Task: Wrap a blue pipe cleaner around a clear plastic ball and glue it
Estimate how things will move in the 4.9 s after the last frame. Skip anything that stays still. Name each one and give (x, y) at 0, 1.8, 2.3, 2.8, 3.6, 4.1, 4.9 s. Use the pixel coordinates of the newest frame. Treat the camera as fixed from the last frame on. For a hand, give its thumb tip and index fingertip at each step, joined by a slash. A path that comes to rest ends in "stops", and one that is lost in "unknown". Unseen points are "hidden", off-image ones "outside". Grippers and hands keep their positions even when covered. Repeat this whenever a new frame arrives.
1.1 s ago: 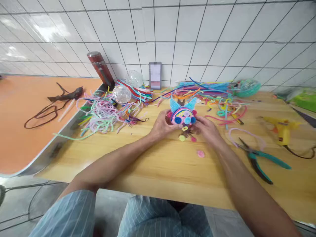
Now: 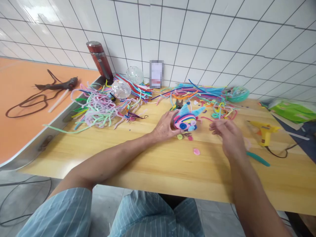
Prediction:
dark purple tassel: (134, 116) (153, 123) hidden hidden (178, 143) (167, 148) (168, 146)
left hand: (185, 132)/(180, 111) (154, 123)/(155, 124) (189, 151)/(185, 151) (186, 148)/(187, 149) (185, 145)/(181, 150) (180, 144)/(183, 152) (183, 151)/(181, 152)
right hand: (215, 120)/(214, 124) (220, 122)/(222, 122) unknown

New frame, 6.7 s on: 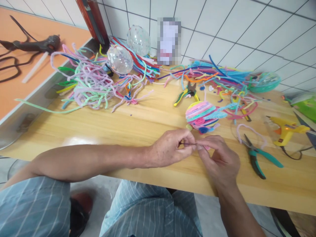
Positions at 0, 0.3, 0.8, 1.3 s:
left hand: (195, 147)/(191, 148) (189, 145)/(189, 147) (190, 147)/(190, 146) (191, 147)/(190, 147)

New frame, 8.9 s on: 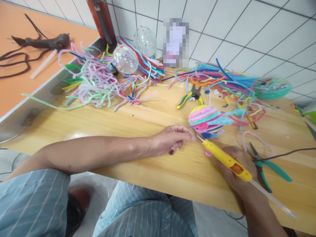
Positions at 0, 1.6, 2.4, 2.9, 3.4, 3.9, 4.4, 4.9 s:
yellow hot glue gun: (228, 161) outside (303, 150) stops
dark purple tassel: (172, 151) (170, 146) (182, 121) (185, 122) (187, 125) hidden hidden hidden
left hand: (195, 138)/(192, 139) (192, 134)/(187, 135) (198, 123)/(196, 126) (196, 122)/(198, 125) (197, 123)/(199, 126) (197, 126)/(199, 128) (197, 127)/(199, 129) (196, 128)/(198, 129)
right hand: (219, 155)/(217, 158) (298, 146)/(298, 152) (259, 156)/(266, 151) (214, 136)/(219, 125) (211, 135)/(216, 125) (210, 136)/(216, 125) (205, 133)/(215, 126) (203, 129)/(214, 124)

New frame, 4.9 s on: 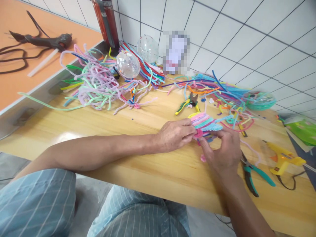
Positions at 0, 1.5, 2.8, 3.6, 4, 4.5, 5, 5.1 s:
pipe cleaner animal head with blue ears: (202, 126) (203, 126) (275, 64) (272, 72) (271, 75) (253, 69) (247, 72) (250, 73)
left hand: (193, 135)/(194, 136) (195, 136)/(195, 127) (254, 98)/(233, 58) (264, 90)/(238, 61) (258, 95)/(241, 61) (236, 45)/(235, 71) (229, 48)/(240, 77) (232, 46)/(243, 76)
right hand: (199, 136)/(210, 132) (201, 136)/(209, 131) outside/(275, 85) (303, 87)/(271, 82) (308, 91)/(280, 99) outside/(310, 106) outside/(301, 108) outside/(306, 107)

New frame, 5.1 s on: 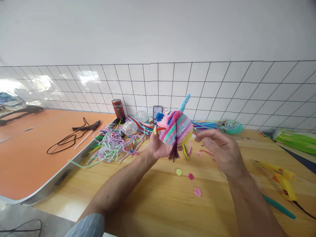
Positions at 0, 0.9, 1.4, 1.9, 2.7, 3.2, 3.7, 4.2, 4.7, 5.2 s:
pipe cleaner animal head with blue ears: (174, 128) (186, 133) (185, 132) (182, 129) (175, 131) (172, 125) (183, 130) (186, 134) (189, 142) (202, 141)
dark purple tassel: hidden hidden hidden hidden (165, 141) (165, 138) (167, 142) (169, 146) (172, 150) (179, 151)
left hand: (161, 122)/(180, 126) (174, 136)/(184, 129) (174, 137)/(179, 122) (178, 134)/(175, 121) (173, 134)/(171, 130) (168, 125)/(169, 128) (184, 139)/(177, 129) (185, 142)/(178, 129) (181, 139)/(180, 132) (180, 134)/(181, 133)
right hand: (202, 137)/(198, 137) (201, 138)/(203, 140) (203, 135)/(202, 137) (202, 131)/(204, 130) (191, 142)/(190, 144) (191, 147)/(191, 149) (198, 124)/(198, 121) (194, 123)/(195, 122) (196, 133)/(198, 134) (212, 132)/(213, 131)

